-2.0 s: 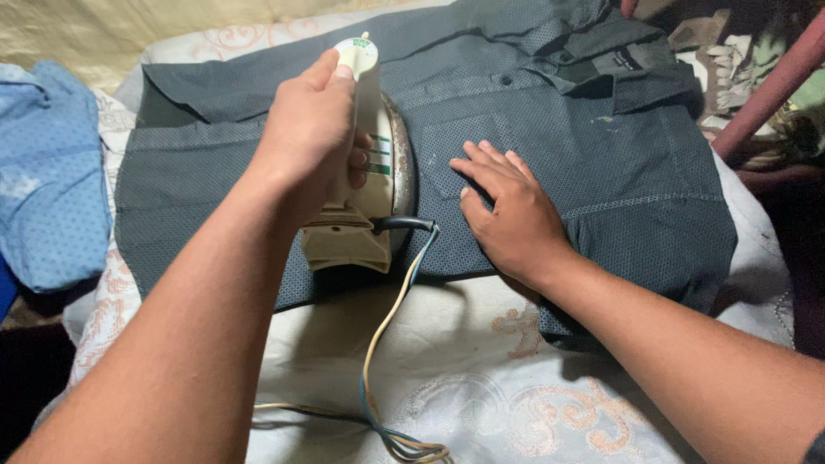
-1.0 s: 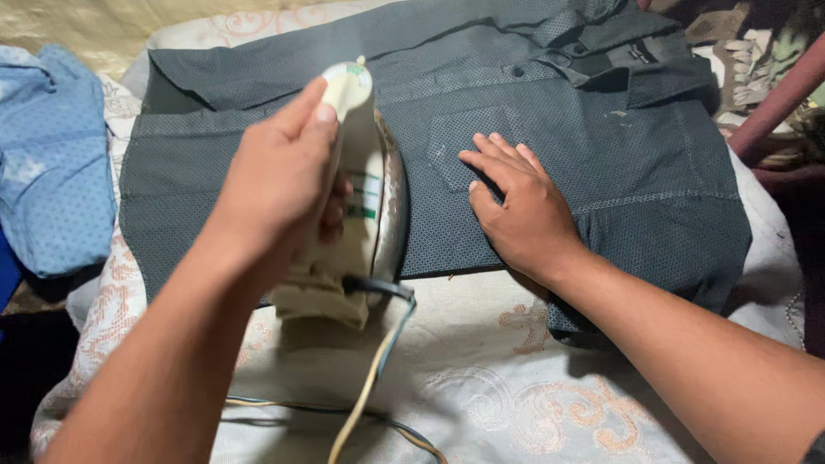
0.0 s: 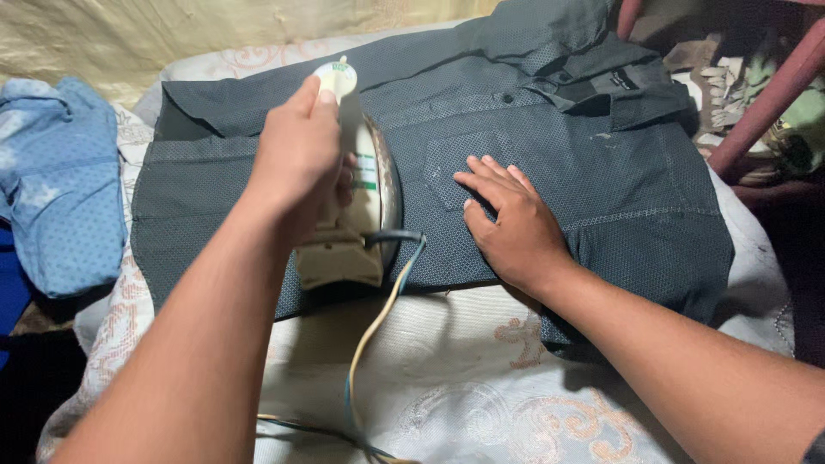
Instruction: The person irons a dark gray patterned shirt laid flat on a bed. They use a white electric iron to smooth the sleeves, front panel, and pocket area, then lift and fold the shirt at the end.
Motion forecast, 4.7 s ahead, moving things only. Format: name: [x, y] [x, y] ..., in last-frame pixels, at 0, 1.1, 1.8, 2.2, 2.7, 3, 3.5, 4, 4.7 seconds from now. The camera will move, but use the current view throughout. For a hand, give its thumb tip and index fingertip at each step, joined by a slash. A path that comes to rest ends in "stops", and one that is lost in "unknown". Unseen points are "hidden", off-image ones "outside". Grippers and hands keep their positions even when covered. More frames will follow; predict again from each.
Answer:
white electric iron: [347, 180] [326, 198] [337, 246] [336, 198] [339, 186] [340, 232] [344, 235] [378, 180] [396, 228]
left hand: [329, 92]/[352, 87] [307, 115]/[301, 91] [323, 169]/[319, 129] [323, 116]/[324, 86] [329, 105]/[323, 77] [332, 152]/[334, 112] [339, 159]/[355, 118] [376, 95]/[379, 65] [390, 142]/[389, 110]

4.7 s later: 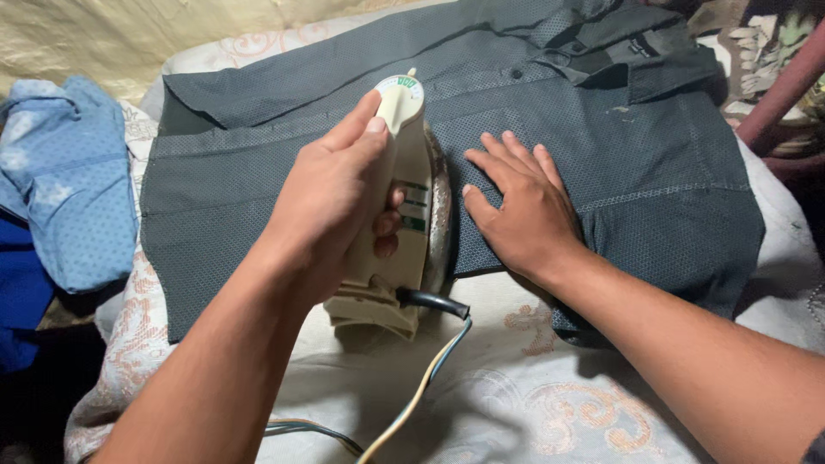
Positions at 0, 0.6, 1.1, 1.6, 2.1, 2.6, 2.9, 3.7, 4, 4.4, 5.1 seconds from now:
white electric iron: [394, 215] [418, 157] [416, 220] [426, 181] [430, 164] [407, 223] [399, 230] [398, 198] [385, 224] [384, 198] [369, 179]
left hand: [383, 125]/[382, 91] [409, 68]/[411, 37] [416, 130]/[417, 91] [425, 84]/[441, 51] [434, 63]/[451, 40] [408, 139]/[420, 95] [399, 143]/[407, 101] [403, 100]/[395, 72] [386, 128]/[390, 94] [379, 102]/[385, 74] [359, 79]/[379, 64]
right hand: [470, 193]/[472, 153] [479, 185]/[483, 149] [500, 184]/[481, 154] [500, 180]/[492, 133] [496, 179]/[501, 122] [481, 184]/[485, 141] [476, 187]/[476, 150] stops

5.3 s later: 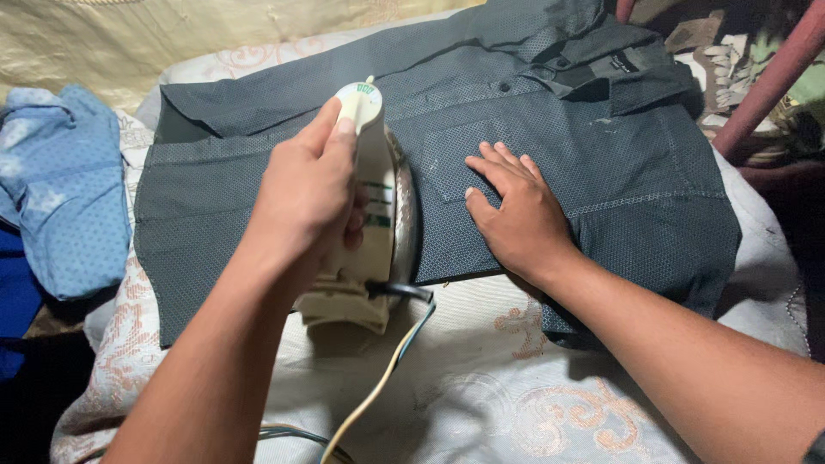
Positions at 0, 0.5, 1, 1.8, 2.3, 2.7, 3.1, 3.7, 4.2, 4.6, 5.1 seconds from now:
white electric iron: [360, 214] [349, 182] [339, 162] [311, 190] [304, 173] [290, 225] [283, 195] [269, 216] [251, 191] [248, 180] [215, 230]
left hand: [351, 121]/[357, 94] [332, 91]/[344, 73] [319, 71]/[329, 57] [278, 102]/[288, 86] [272, 81]/[298, 77] [256, 139]/[253, 115] [243, 110]/[276, 105] [233, 137]/[233, 113] [210, 105]/[242, 110] [209, 93]/[239, 91] [169, 148]/[190, 130]

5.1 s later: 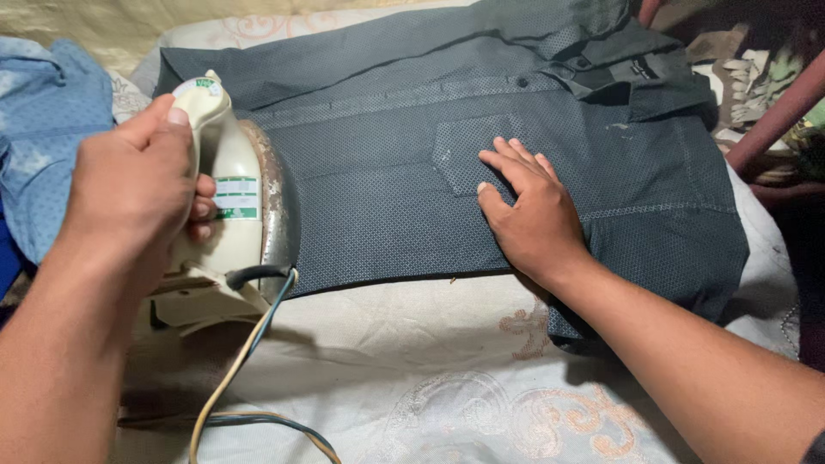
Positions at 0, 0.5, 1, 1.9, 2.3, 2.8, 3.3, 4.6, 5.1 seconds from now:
white electric iron: [222, 206] [214, 169] [190, 200] [172, 196] [160, 178] [148, 192] [131, 203] [104, 242] [217, 256]
left hand: [182, 115]/[204, 98] [178, 72]/[181, 57] [147, 106]/[153, 81] [127, 101]/[125, 79] [112, 82]/[127, 79] [102, 97]/[122, 87] [68, 114]/[78, 90] [45, 150]/[29, 117] [173, 148]/[185, 119]

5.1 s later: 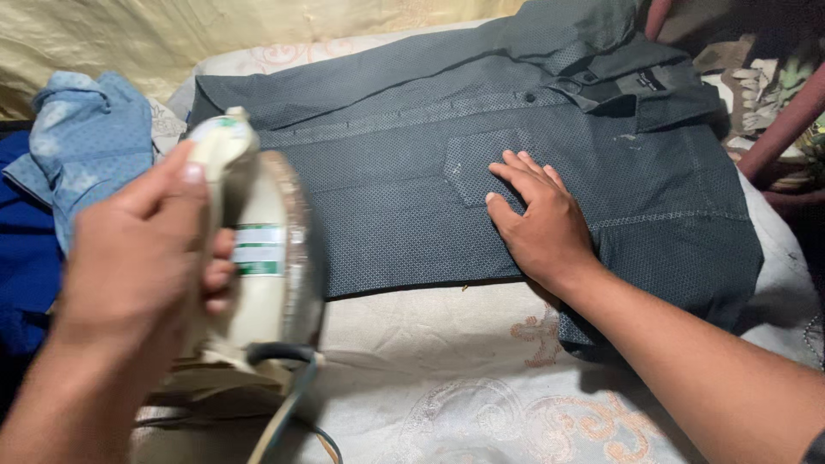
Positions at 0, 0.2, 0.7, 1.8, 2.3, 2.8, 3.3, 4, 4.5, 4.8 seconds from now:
white electric iron: [240, 264] [315, 262] [349, 235] [316, 243] [300, 209] [277, 259] [262, 227] [227, 251] [207, 224] [199, 245]
left hand: [201, 168]/[212, 141] [291, 163]/[301, 132] [342, 154]/[345, 125] [294, 153]/[300, 129] [273, 121]/[286, 102] [251, 172]/[250, 147] [228, 144]/[226, 126] [192, 169]/[189, 149] [173, 137]/[167, 118] [164, 161]/[154, 142]

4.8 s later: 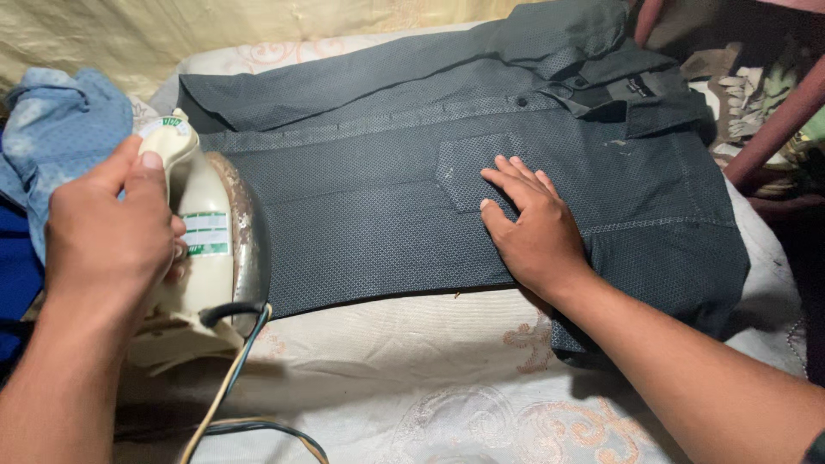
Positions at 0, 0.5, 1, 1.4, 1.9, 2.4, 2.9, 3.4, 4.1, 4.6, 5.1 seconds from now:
white electric iron: [190, 245] [172, 249] [144, 242] [130, 269] [117, 297] [114, 329] [372, 255] [529, 212] [577, 174] [572, 203] [614, 171]
left hand: [154, 159]/[143, 139] [133, 161]/[120, 140] [102, 157]/[93, 128] [76, 192]/[61, 161] [68, 213]/[56, 184] [82, 240]/[75, 205] [404, 188]/[390, 199] [591, 162]/[552, 170] [641, 110]/[596, 142] [641, 137]/[599, 156] [679, 105]/[630, 147]
right hand: [483, 203]/[484, 173] [485, 203]/[484, 174] [485, 204]/[485, 176] [486, 203]/[487, 174] [487, 205]/[486, 176] [489, 206]/[489, 175] [574, 194]/[581, 163] [638, 213]/[646, 184] [649, 215]/[658, 191] [657, 214]/[687, 186] [683, 224]/[695, 193]

